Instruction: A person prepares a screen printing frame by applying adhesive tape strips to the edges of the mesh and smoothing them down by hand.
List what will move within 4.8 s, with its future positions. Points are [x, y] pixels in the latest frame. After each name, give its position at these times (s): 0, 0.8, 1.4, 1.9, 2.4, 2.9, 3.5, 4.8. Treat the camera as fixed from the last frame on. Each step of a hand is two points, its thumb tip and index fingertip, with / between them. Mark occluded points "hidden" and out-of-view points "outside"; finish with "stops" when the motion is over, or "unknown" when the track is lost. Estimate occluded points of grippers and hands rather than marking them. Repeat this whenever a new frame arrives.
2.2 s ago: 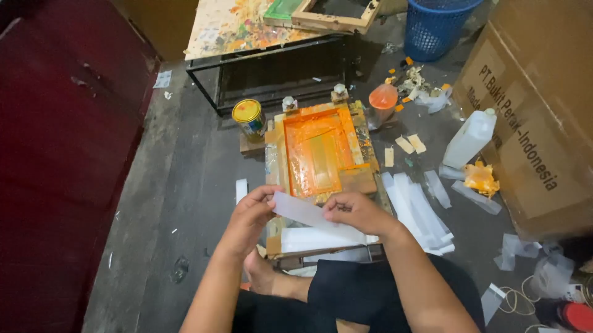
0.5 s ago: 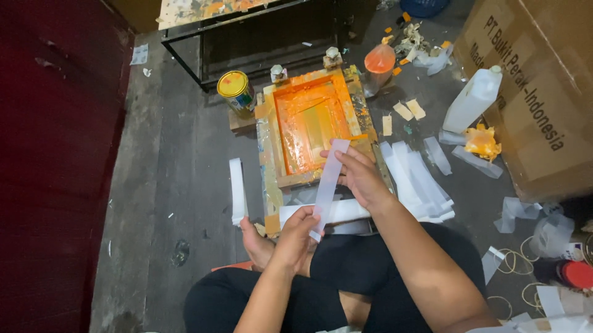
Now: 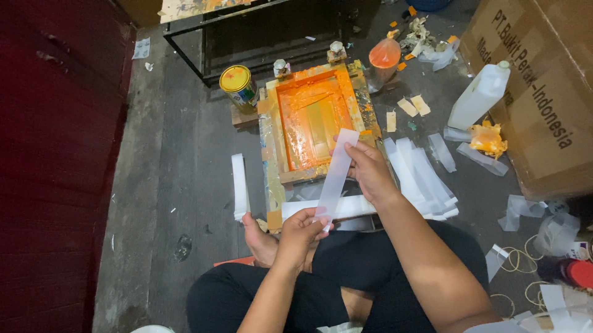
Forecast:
translucent plastic strip: [336, 179] [322, 171] [332, 189] [328, 199] [335, 195] [322, 176] [330, 208] [298, 226]
left hand: [326, 221]/[326, 212] [318, 216]/[315, 207] [323, 228]/[322, 222] [312, 221]/[316, 223] [321, 229]/[321, 227] [313, 215]/[309, 210] [322, 236]/[318, 231] [308, 243]/[307, 237]
right hand: [346, 144]/[338, 140] [320, 182]/[315, 164] [344, 146]/[339, 145] [339, 147]/[336, 145] [340, 156]/[338, 132] [316, 196]/[308, 179] [326, 171]/[323, 165] [342, 173]/[335, 147]

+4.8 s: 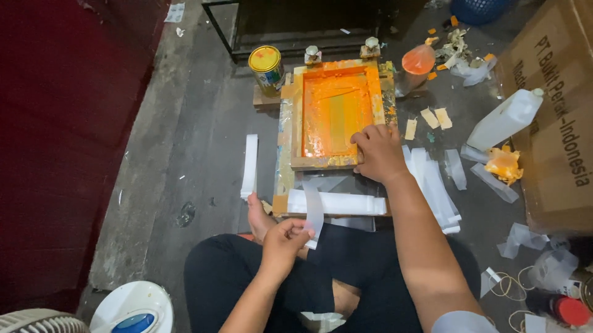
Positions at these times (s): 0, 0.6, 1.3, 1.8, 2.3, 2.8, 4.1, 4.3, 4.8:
translucent plastic strip: [314, 211] [331, 171] [342, 142] [341, 141] [333, 172] stops
orange-inked wooden screen printing frame: [337, 115] [338, 84] [338, 77] [340, 76] [339, 84] [339, 111] [335, 118] stops
wooden squeegee: hidden [375, 82] [384, 64] [386, 64] [384, 81] [367, 142] [315, 107] [319, 112] [324, 154]
left hand: [312, 231]/[312, 225] [331, 188]/[325, 182] [345, 162]/[338, 154] [346, 163]/[336, 153] [314, 199]/[312, 178] [293, 187]/[288, 169] [307, 187]/[290, 159] stops
right hand: [355, 170]/[354, 144] [359, 117]/[370, 92] [361, 104]/[373, 81] [362, 106]/[374, 81] [362, 120]/[372, 93] [361, 163]/[357, 135] [328, 113]/[326, 116] [332, 124]/[328, 117] [336, 165]/[335, 162]

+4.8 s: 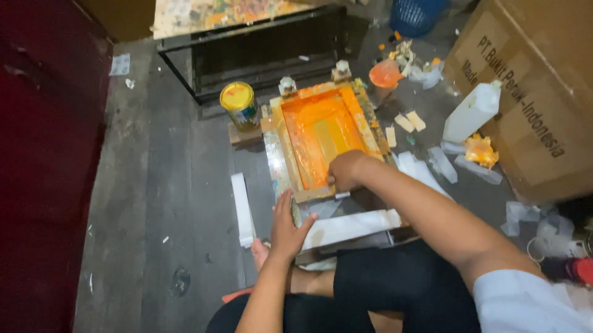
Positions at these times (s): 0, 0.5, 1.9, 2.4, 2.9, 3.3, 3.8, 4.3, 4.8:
wooden squeegee: [334, 179] [317, 131] [329, 161] [315, 127] [330, 171] [325, 151] [316, 135] [328, 172] [322, 147]
left hand: [316, 213]/[292, 191] [316, 213]/[290, 191] [308, 204]/[284, 187] [304, 203]/[281, 187] [301, 201]/[280, 187] [306, 205]/[284, 187] stops
right hand: [339, 186]/[335, 183] [320, 139]/[320, 134] [332, 164]/[331, 164] [314, 132]/[311, 123] [345, 177]/[333, 175] [330, 155]/[326, 155] [316, 144]/[315, 134] [335, 185]/[331, 177] [326, 143]/[323, 143]

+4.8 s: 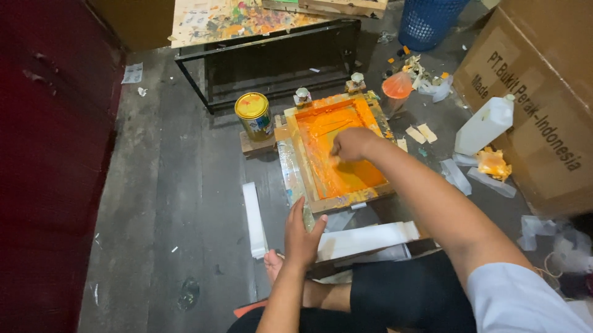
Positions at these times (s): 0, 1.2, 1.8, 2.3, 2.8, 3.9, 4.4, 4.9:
wooden squeegee: [337, 157] [333, 145] [339, 164] [339, 155] [331, 144] [334, 159] [338, 158] [331, 155]
right hand: [342, 153]/[339, 153] [340, 151]/[334, 149] [347, 174]/[344, 172] [345, 161]/[340, 156] [337, 153]/[331, 148] [337, 168]/[335, 163] [344, 165]/[338, 163] [330, 159]/[330, 156]

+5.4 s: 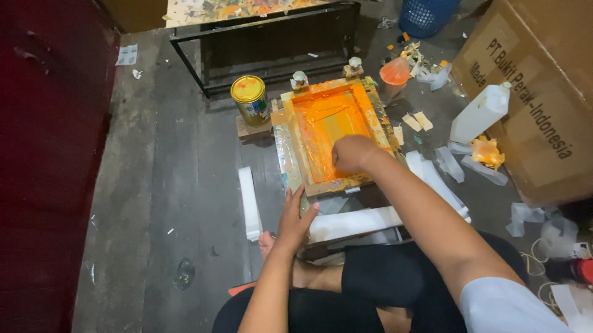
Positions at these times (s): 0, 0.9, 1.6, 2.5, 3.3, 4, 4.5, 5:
translucent plastic strip: [352, 190] [352, 190] [352, 190] [352, 190] [352, 190] [350, 174] [343, 174] [348, 179]
orange-inked wooden screen printing frame: [336, 134] [336, 134] [336, 134] [336, 134] [339, 132] [346, 115] stops
wooden squeegee: [337, 159] [335, 159] [327, 128] [400, 157] [413, 147] [437, 108] [436, 107] [443, 115]
left hand: [319, 201]/[303, 184] [318, 199]/[302, 182] [317, 201]/[303, 183] [319, 208]/[302, 191] [312, 213]/[302, 191] [354, 199]/[355, 185] [342, 202]/[348, 191] [343, 204]/[348, 191]
right hand: [338, 164]/[339, 167] [340, 173]/[338, 171] [332, 145]/[329, 137] [375, 173]/[372, 154] [378, 178]/[371, 153] [379, 151]/[389, 127] [377, 150]/[389, 125] [379, 156]/[389, 130]

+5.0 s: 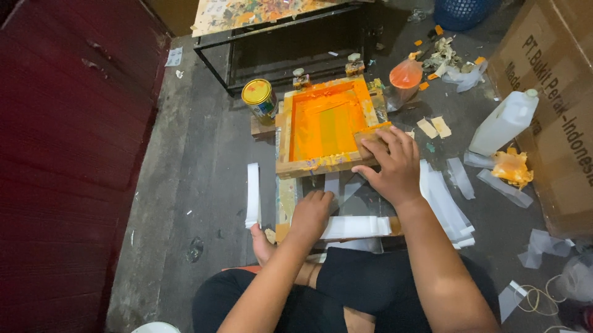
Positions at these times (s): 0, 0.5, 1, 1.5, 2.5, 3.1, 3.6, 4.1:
translucent plastic strip: [332, 186] [324, 204] [326, 212] [312, 176] [343, 206] [341, 210] [350, 212] [349, 199]
orange-inked wooden screen printing frame: [329, 126] [333, 134] [332, 139] stops
wooden squeegee: [373, 140] [374, 157] [373, 166] [385, 162] stops
left hand: [324, 210]/[330, 198] [312, 229]/[318, 216] [297, 233]/[293, 220] [298, 215]/[291, 207] [332, 234]/[327, 225] [322, 234]/[319, 230] [330, 243]/[323, 237] [332, 237]/[328, 229]
right hand: [355, 168]/[363, 143] [359, 180]/[358, 154] [359, 192]/[350, 164] [326, 200]/[316, 182] [353, 165]/[350, 162] [359, 170]/[356, 162] [366, 162]/[363, 160] [360, 164]/[357, 150]

